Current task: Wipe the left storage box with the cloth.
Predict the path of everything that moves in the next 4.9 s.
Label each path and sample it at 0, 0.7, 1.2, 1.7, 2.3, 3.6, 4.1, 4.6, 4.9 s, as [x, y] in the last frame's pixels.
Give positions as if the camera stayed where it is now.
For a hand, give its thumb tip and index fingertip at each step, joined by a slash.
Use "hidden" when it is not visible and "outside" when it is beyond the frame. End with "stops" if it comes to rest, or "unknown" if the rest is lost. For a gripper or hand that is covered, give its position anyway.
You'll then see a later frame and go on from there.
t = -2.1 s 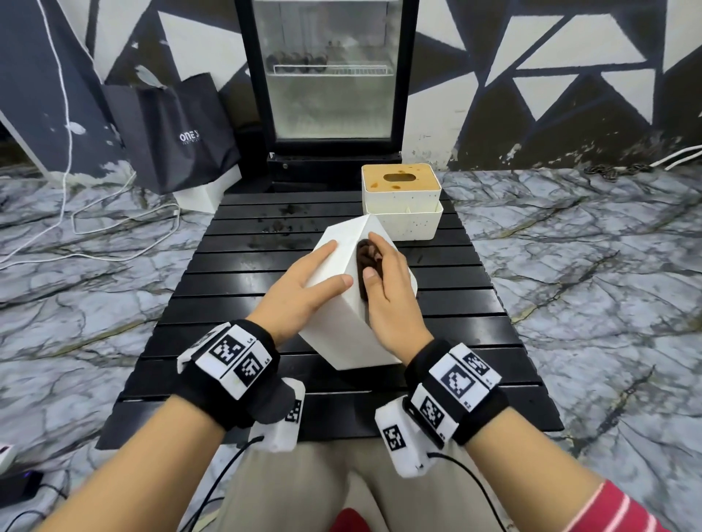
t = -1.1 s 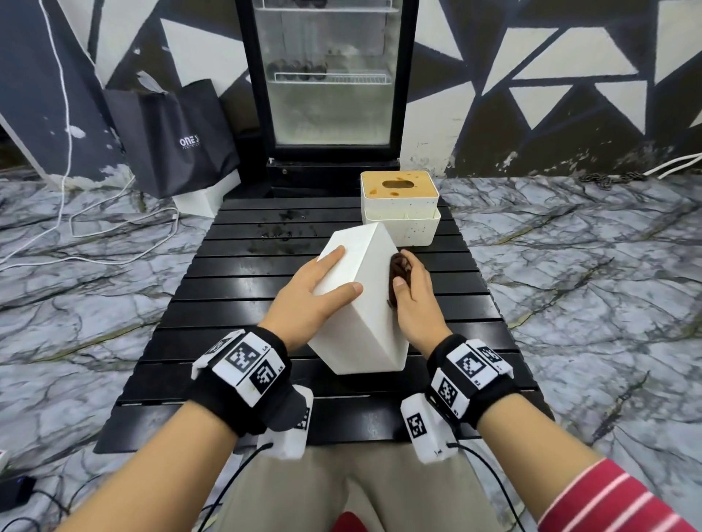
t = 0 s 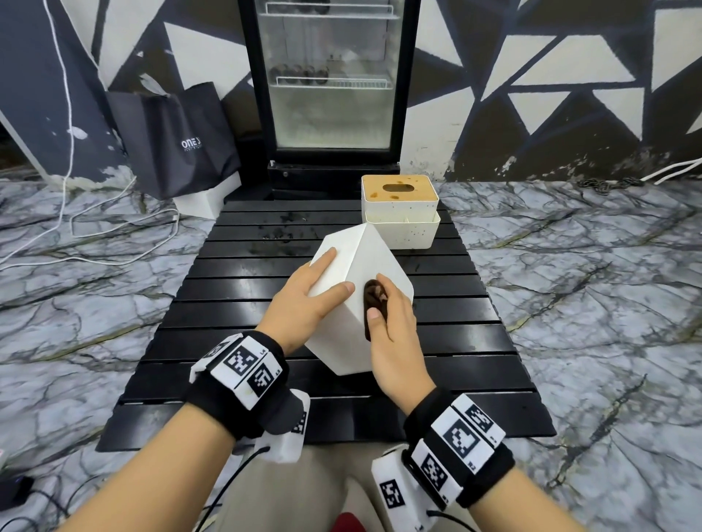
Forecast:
white storage box with wooden lid: [355, 298] [354, 299] [358, 299] [359, 300] [380, 320] [368, 332] [358, 333] [358, 329] [354, 322]
dark brown cloth: [374, 301] [371, 264] [402, 284] [386, 282] [413, 270] [426, 262] [410, 298] [400, 294] [391, 300]
left hand: [352, 282]/[337, 244] [371, 285]/[343, 244] [362, 283]/[339, 245] [374, 291]/[352, 247] [404, 342]/[376, 263] [336, 357]/[348, 261] [369, 296]/[322, 242] [387, 313]/[355, 275] [380, 301]/[354, 258]
right hand: [371, 308]/[375, 273] [373, 269]/[372, 237] [401, 287]/[405, 260] [383, 289]/[389, 250] [407, 277]/[399, 246] [422, 265]/[407, 248] [402, 305]/[403, 284] [387, 299]/[384, 280] [382, 307]/[373, 281]

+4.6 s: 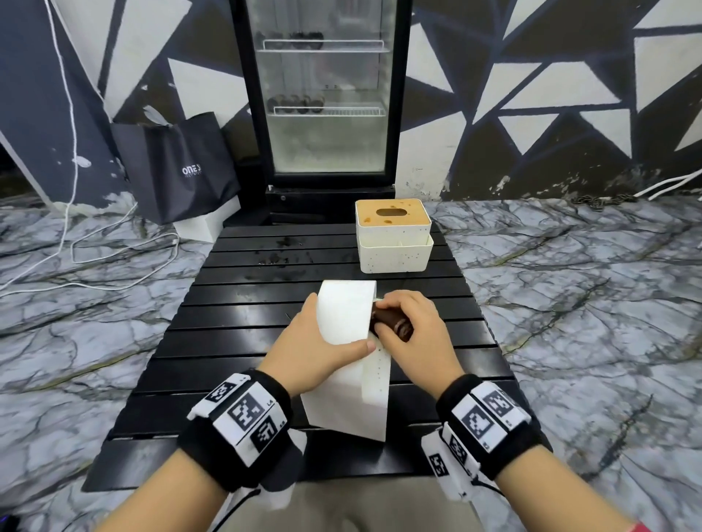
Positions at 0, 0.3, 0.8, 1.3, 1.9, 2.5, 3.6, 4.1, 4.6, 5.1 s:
white storage box with wooden lid: [349, 360] [345, 353] [345, 347] [346, 347] [347, 347] [347, 328] [342, 330] [345, 330] [349, 331] [352, 330]
dark brown cloth: [392, 322] [383, 328] [386, 311] [386, 311] [385, 308] [397, 318] [371, 332] [372, 337] [373, 339] [386, 337]
left hand: [377, 343]/[346, 304] [370, 332]/[345, 287] [364, 327]/[344, 282] [366, 330]/[346, 282] [363, 326]/[343, 281] [369, 301]/[333, 272] [365, 310]/[341, 287] [367, 311]/[345, 288] [365, 313]/[350, 293] [371, 312]/[346, 285]
right hand: [379, 327]/[375, 309] [373, 337]/[364, 309] [377, 311]/[371, 286] [376, 312]/[370, 287] [378, 310]/[371, 284] [402, 327]/[392, 301] [364, 340]/[359, 309] [365, 348]/[359, 314] [368, 352]/[364, 316] [387, 351]/[381, 317]

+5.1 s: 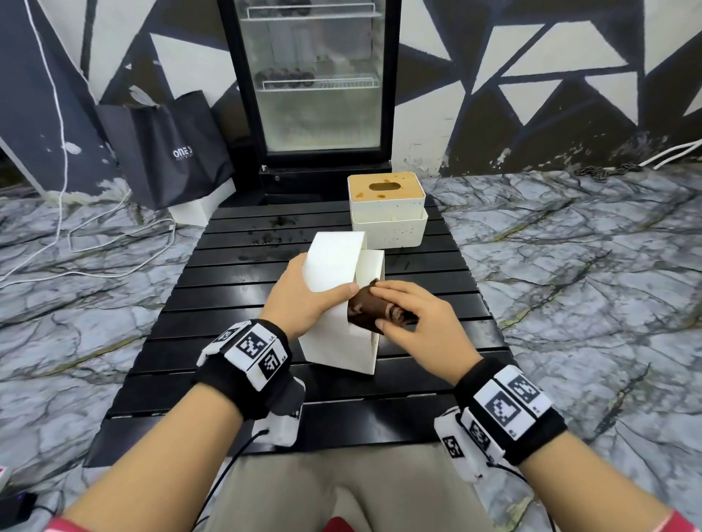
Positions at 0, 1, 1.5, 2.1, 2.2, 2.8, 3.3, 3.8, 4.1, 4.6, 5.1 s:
white storage box with wooden lid: [341, 304] [342, 307] [333, 304] [313, 313] [311, 314] [313, 338] [321, 348] [325, 347] stops
dark brown cloth: [375, 309] hidden hidden hidden hidden hidden [442, 364] [417, 351] [412, 356] [416, 340] [358, 304]
left hand: [359, 285]/[335, 259] [354, 277]/[301, 242] [305, 280]/[307, 273] [293, 298]/[259, 267] [294, 323]/[252, 264] [277, 382]/[260, 327] [291, 398]/[277, 339] [301, 361]/[270, 302] [309, 340]/[277, 297] [309, 339]/[278, 298] [318, 320]/[270, 278]
right hand: [377, 324]/[371, 290] [375, 332]/[366, 293] [362, 314]/[356, 285] [337, 312]/[368, 260] [333, 336]/[372, 263] [362, 369]/[367, 319] [370, 396]/[374, 346] [410, 364]/[405, 319] [411, 380]/[391, 345] [414, 356]/[396, 336] [357, 308]/[345, 281]

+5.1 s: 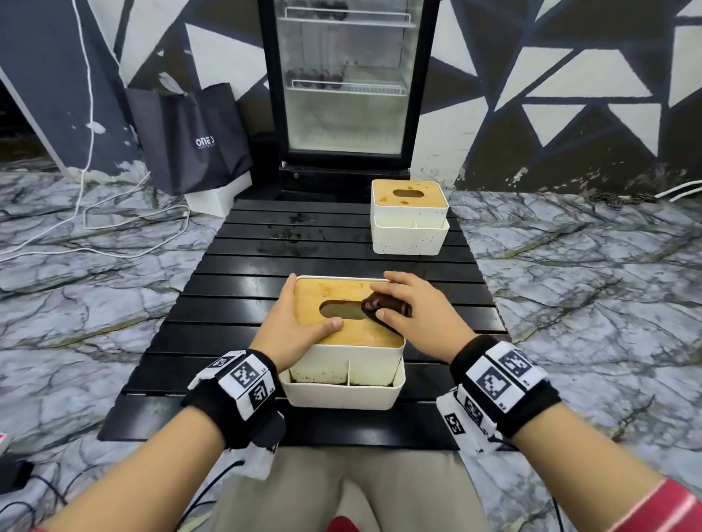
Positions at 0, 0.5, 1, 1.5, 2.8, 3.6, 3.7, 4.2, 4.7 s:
white storage box with wooden lid: [346, 343] [346, 342] [345, 342] [345, 343] [354, 330] stops
dark brown cloth: [384, 306] [378, 305] [380, 333] [380, 298] [375, 339] [381, 313] [365, 345] [384, 294] [369, 342]
left hand: [340, 318]/[294, 272] [341, 321]/[295, 272] [341, 321]/[296, 271] [339, 324]/[298, 272] [347, 309]/[325, 272] [345, 307]/[323, 268] [344, 307]/[323, 267] [346, 308]/[323, 269] [346, 310]/[324, 279]
right hand: [381, 310]/[370, 282] [377, 311]/[364, 290] [380, 342]/[362, 318] [379, 304]/[366, 284] [372, 349]/[355, 320] [378, 318]/[365, 298] [370, 353]/[351, 332] [386, 300]/[371, 282] [372, 348]/[351, 329]

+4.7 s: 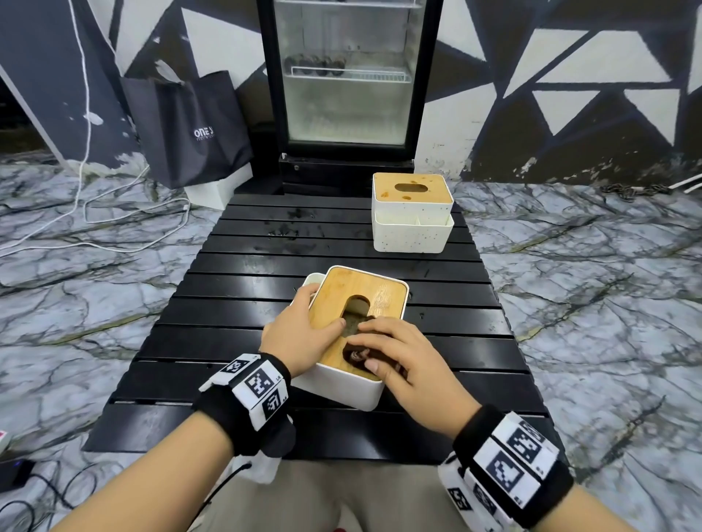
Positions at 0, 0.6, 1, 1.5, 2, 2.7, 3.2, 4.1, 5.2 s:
white storage box with wooden lid: [349, 338] [349, 336] [334, 332] [335, 329] [335, 330] [336, 329] [334, 329] [352, 337] [334, 315]
dark brown cloth: [364, 354] [394, 312] [375, 335] [358, 347] [359, 295] [364, 303] [367, 334] [439, 310] [369, 276]
left hand: [342, 315]/[320, 281] [347, 311]/[340, 275] [322, 302]/[304, 266] [314, 297]/[303, 262] [315, 297]/[305, 261] [314, 296]/[302, 262] [316, 301]/[316, 270] [371, 371]/[379, 330] [336, 295]/[348, 272]
right hand: [369, 360]/[347, 338] [393, 319]/[378, 297] [373, 339]/[356, 312] [363, 356]/[341, 334] [362, 297]/[344, 281] [369, 305]/[352, 284] [371, 337]/[349, 318] [432, 306]/[425, 281] [373, 295]/[371, 250]

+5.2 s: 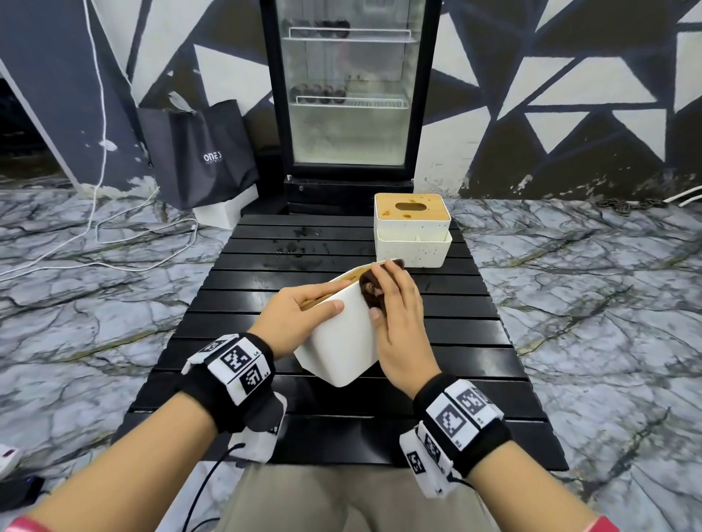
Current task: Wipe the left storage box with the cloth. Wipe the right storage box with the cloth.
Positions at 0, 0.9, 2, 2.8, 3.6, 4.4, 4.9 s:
white storage box with wooden lid: [342, 325] [365, 343] [333, 333] [303, 331] [276, 264] [271, 226] [271, 227]
dark brown cloth: [374, 287] [444, 392] hidden [458, 379] hidden hidden hidden
left hand: [343, 306]/[355, 286] [376, 371]/[383, 336] [315, 360]/[321, 340] [268, 365]/[266, 325] [243, 284]/[244, 254] [242, 242]/[243, 218] [241, 243]/[242, 218]
right hand: [377, 306]/[375, 265] [447, 402]/[426, 371] [390, 342]/[370, 333] [336, 357]/[333, 323] [300, 288]/[304, 262] [292, 243]/[298, 222] [293, 245]/[296, 221]

